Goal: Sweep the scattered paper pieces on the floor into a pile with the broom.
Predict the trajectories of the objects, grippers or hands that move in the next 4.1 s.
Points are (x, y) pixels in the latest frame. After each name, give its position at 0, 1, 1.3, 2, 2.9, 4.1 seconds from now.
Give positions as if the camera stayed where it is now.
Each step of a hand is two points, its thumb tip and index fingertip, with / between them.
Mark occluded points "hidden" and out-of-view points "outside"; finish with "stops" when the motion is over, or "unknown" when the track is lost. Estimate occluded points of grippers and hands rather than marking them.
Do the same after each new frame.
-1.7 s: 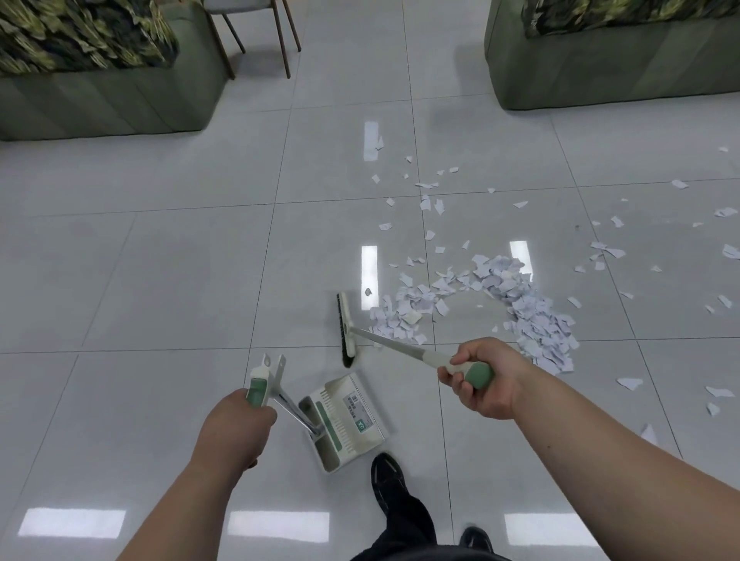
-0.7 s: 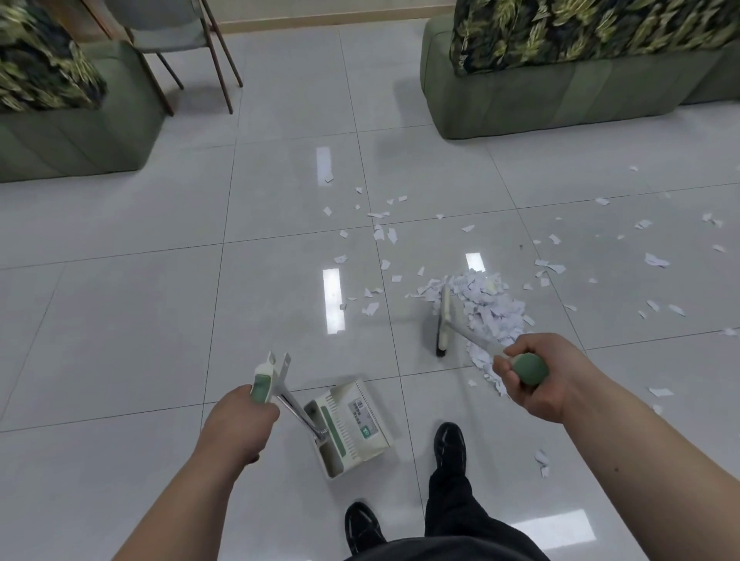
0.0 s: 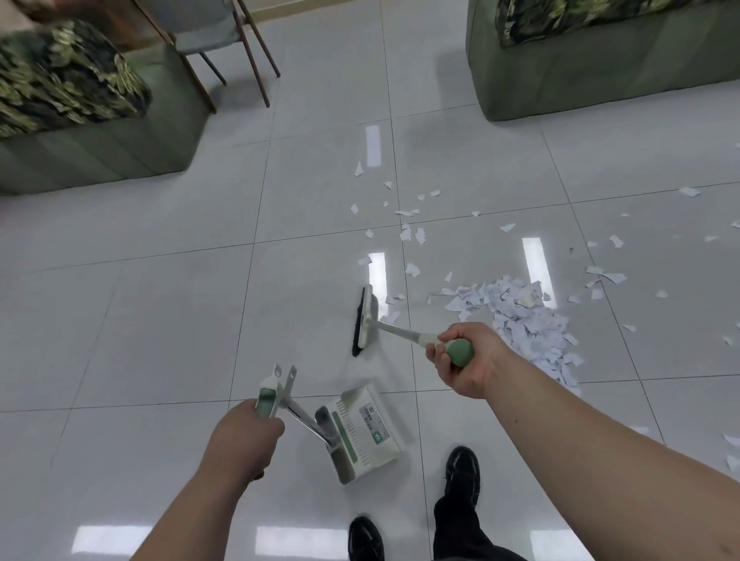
white and green broom: (393, 330) (528, 265) (412, 210) (338, 174) (384, 136) (365, 70)
white and green long-handled dustpan: (351, 435) (437, 348) (386, 302) (281, 222) (310, 207) (345, 117)
left hand: (264, 431)/(267, 428) (339, 312)/(341, 308) (305, 273)/(305, 269) (248, 213)/(251, 213) (257, 184)/(257, 182) (281, 108)/(281, 104)
right hand: (437, 345)/(427, 348) (581, 291)/(563, 290) (466, 237)/(453, 243) (379, 183)/(377, 191) (397, 141)/(399, 148) (391, 78)/(386, 86)

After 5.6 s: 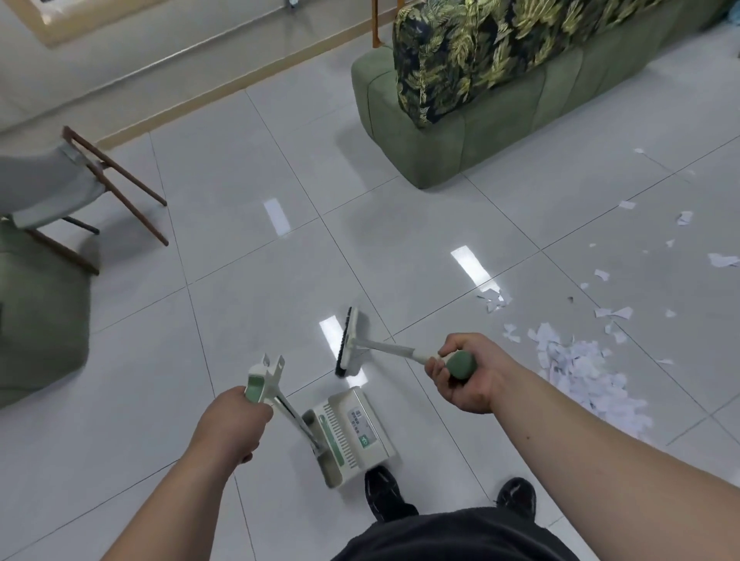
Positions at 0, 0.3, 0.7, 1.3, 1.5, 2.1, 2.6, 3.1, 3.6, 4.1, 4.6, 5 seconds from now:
white and green broom: (384, 347) (495, 341) (705, 329) outside outside outside outside outside (719, 394) outside outside outside
white and green long-handled dustpan: (342, 438) (419, 432) (556, 405) (636, 406) (604, 401) (539, 313) (568, 298) (564, 325) (540, 306) (616, 302) outside (711, 280)
pile of white paper scraps: (587, 379) (587, 379) (665, 435) outside outside (725, 385) (732, 367) (732, 367) (739, 349) outside (732, 346) (732, 346)
left hand: (256, 417)/(257, 416) (340, 398)/(343, 397) (454, 364)/(459, 359) (530, 331)/(539, 327) (525, 315)/(532, 314) (515, 264)/(517, 267) (556, 252)/(554, 254) (544, 260)/(546, 262) (522, 257)/(523, 258) (590, 244)/(592, 248) (688, 226)/(692, 229) (680, 201)/(686, 202)
right hand: (438, 362)/(427, 363) (569, 365)/(555, 360) outside outside outside outside outside outside outside outside outside outside

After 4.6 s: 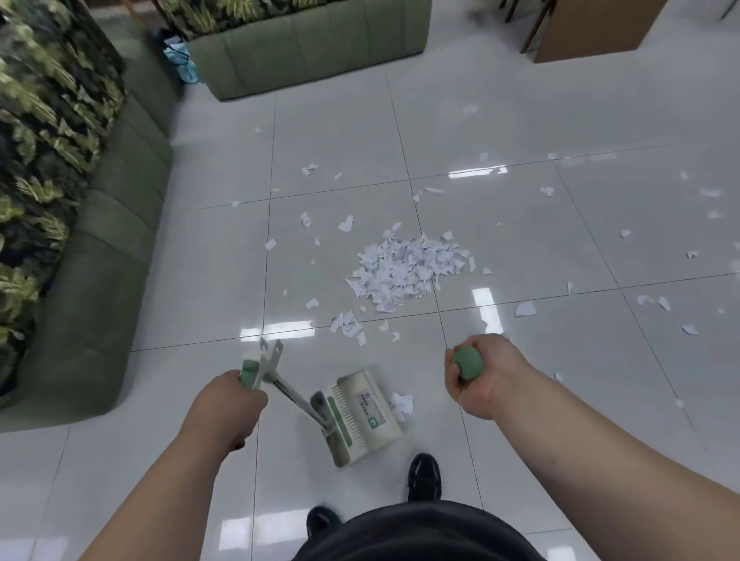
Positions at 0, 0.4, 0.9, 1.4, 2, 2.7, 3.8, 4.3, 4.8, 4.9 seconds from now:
white and green broom: (468, 362) (424, 395) (260, 388) (188, 338) (283, 198) (219, 226) (311, 192) (235, 174) (173, 179) (184, 178)
white and green long-handled dustpan: (350, 419) (309, 399) (178, 376) (121, 365) (200, 295) (221, 294) (226, 263) (181, 228) (119, 232) (110, 234)
pile of white paper scraps: (402, 268) (402, 268) (402, 268) (402, 268) (288, 170) (301, 148) (297, 138) (428, 242) stops
left hand: (244, 403)/(249, 402) (226, 370)/(230, 368) (138, 355)/(141, 353) (84, 349)/(84, 348) (132, 283)/(135, 280) (140, 282)/(145, 280) (162, 248)/(170, 249) (113, 215)/(120, 215) (65, 214)/(72, 215) (63, 214)/(69, 214)
right hand: (453, 358)/(451, 352) (408, 391)/(407, 390) (251, 384)/(247, 379) (209, 295)/(203, 284) (293, 198)/(289, 194) (256, 242)/(259, 242) (342, 205)/(345, 205) (262, 189)/(270, 196) (197, 188)/(202, 195) (202, 185)/(208, 192)

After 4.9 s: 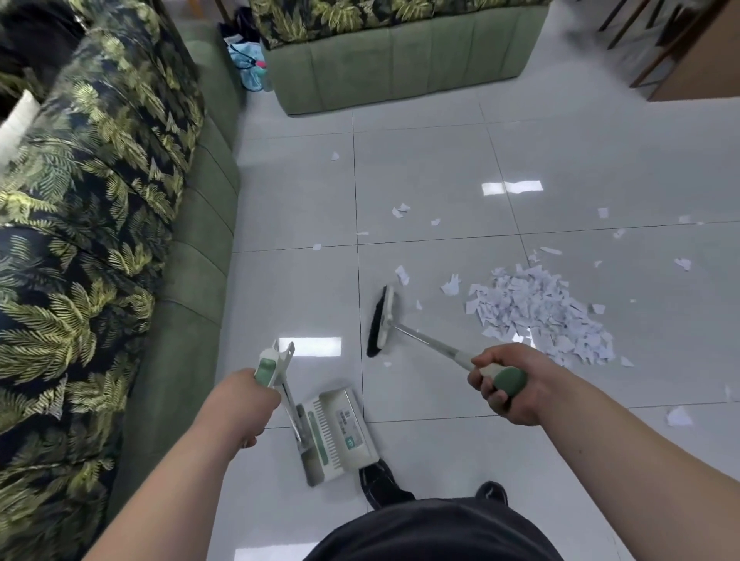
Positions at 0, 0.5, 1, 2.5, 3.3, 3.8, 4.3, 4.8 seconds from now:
white and green broom: (425, 340) (473, 337) (391, 374) (383, 174) (527, 148) (400, 83) (333, 52) (327, 45)
white and green long-handled dustpan: (330, 437) (301, 421) (300, 450) (360, 240) (424, 188) (359, 144) (300, 102) (302, 82)
pile of white paper scraps: (536, 310) (536, 310) (536, 310) (536, 310) (556, 156) (540, 308) stops
left hand: (258, 401)/(267, 400) (235, 389)/(244, 392) (224, 409)/(232, 409) (299, 238)/(299, 245) (370, 151)/(373, 153) (307, 116)/(311, 114) (260, 90)/(263, 91) (259, 75)/(260, 77)
right hand: (474, 370)/(467, 369) (526, 386)/(522, 380) (466, 403)/(460, 402) (417, 189)/(413, 194) (545, 162)/(541, 171) (414, 106)/(415, 109) (353, 73)/(354, 76) (342, 57)/(341, 61)

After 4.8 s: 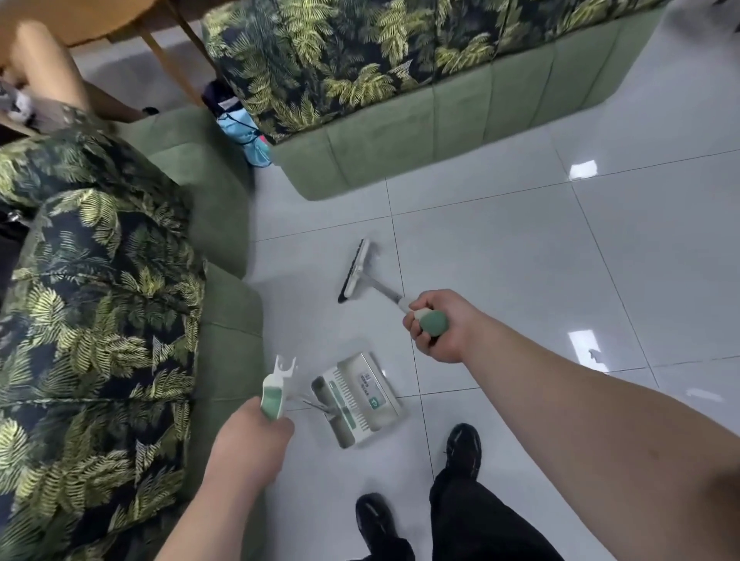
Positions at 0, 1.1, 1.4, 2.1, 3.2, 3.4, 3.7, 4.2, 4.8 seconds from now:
white and green broom: (382, 288) outside outside outside outside outside outside outside hidden
white and green long-handled dustpan: (350, 401) outside outside outside outside outside outside outside outside
pile of white paper scraps: (707, 508) (707, 508) (707, 508) (707, 508) (707, 508) (707, 508) (707, 508) outside hidden
left hand: (274, 423)/(276, 427) (324, 489)/(320, 496) (349, 503)/(353, 504) outside outside outside outside outside outside
right hand: (412, 314)/(409, 311) outside outside outside outside outside outside unknown

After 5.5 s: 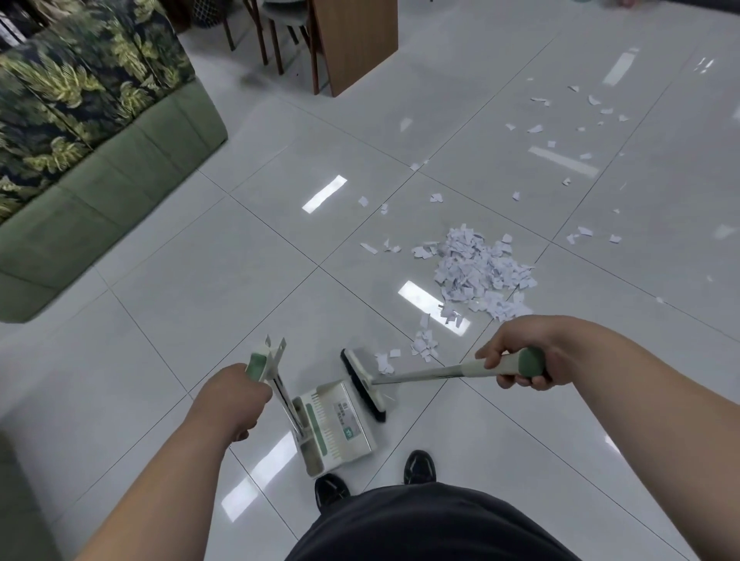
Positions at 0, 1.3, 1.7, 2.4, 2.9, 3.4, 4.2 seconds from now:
white and green broom: (419, 375) (360, 204) (333, 182) (353, 137) (350, 103) (418, 90) (450, 45)
white and green long-handled dustpan: (327, 429) (312, 251) (261, 213) (274, 189) (320, 147) (362, 110) (402, 86)
left hand: (252, 396)/(255, 393) (245, 232)/(245, 228) (221, 198)/(221, 195) (231, 164)/(233, 165) (270, 133)/(271, 132) (321, 86)/(323, 84) (360, 47)/(363, 45)
right hand: (491, 367)/(482, 362) (394, 228)/(398, 229) (359, 198)/(363, 204) (372, 147)/(377, 158) (375, 112)/(375, 122) (431, 98)/(429, 111) (457, 56)/(457, 67)

